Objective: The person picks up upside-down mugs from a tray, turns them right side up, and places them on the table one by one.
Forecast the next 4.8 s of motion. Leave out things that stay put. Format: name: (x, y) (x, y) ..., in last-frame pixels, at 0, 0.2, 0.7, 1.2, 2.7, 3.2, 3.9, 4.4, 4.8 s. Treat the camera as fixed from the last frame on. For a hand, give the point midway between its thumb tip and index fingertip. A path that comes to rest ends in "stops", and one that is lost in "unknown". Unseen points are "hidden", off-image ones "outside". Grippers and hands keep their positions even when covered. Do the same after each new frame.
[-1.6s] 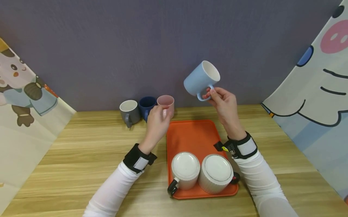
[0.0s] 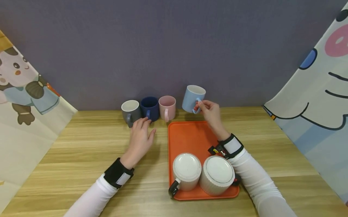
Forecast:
light blue mug: (194, 99) (193, 101) (191, 102) (188, 105) (184, 107) stops
left hand: (153, 126) (151, 126) (146, 126) (138, 125) (134, 123) (134, 123) (137, 120) (144, 119) (149, 119)
right hand: (199, 102) (198, 103) (195, 104) (191, 106) (187, 111) (188, 114) (187, 116) (194, 116) (201, 120)

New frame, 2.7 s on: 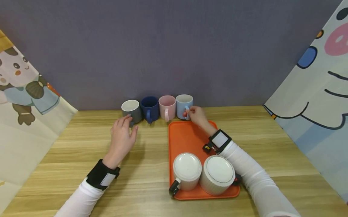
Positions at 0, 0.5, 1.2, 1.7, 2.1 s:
left hand: (135, 123) (134, 123) (137, 120) (145, 118) (149, 118)
right hand: (188, 111) (188, 114) (187, 116) (195, 115) (202, 119)

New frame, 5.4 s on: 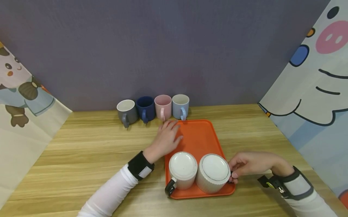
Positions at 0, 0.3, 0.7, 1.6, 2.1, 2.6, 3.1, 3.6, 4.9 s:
ribbed white mug with black rim: (213, 174) (213, 174) (212, 173) (212, 165) (210, 155) (202, 138) (197, 123) (193, 108) (182, 87)
left hand: (182, 131) (182, 130) (181, 130) (177, 127) (176, 125) (175, 121) (178, 120) (183, 120) (187, 109)
right hand: (235, 179) (235, 180) (235, 179) (235, 167) (234, 156) (225, 142) (219, 129) (214, 117) (196, 100)

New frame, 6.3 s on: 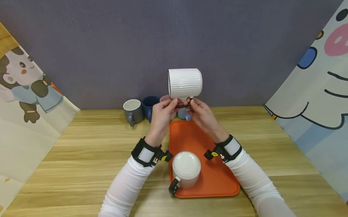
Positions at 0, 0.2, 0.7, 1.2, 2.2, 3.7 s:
ribbed white mug with black rim: (185, 84) (185, 84) (184, 84) (183, 84) (190, 84) (208, 94)
left hand: (180, 99) (179, 99) (178, 98) (178, 100) (188, 94) (212, 100)
right hand: (191, 101) (190, 102) (188, 102) (185, 103) (195, 104) (229, 117)

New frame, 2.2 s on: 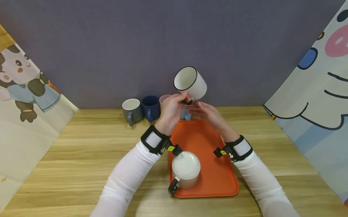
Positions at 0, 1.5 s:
ribbed white mug with black rim: (190, 84) (209, 94)
left hand: (188, 94) (212, 100)
right hand: (195, 103) (229, 117)

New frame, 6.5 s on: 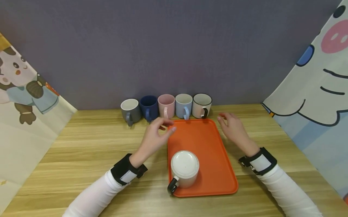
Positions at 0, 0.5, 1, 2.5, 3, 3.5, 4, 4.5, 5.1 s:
smooth white mug with black handle: (185, 169) (185, 169) (185, 169) (184, 169) (185, 169) (184, 170) (185, 166) (180, 142) (174, 124)
left hand: (176, 127) (174, 138) (173, 151) (176, 189) (176, 188) (175, 187) (175, 178) (171, 155) (168, 137)
right hand: (221, 116) (215, 117) (209, 117) (193, 118) (192, 119) (194, 119) (197, 117) stops

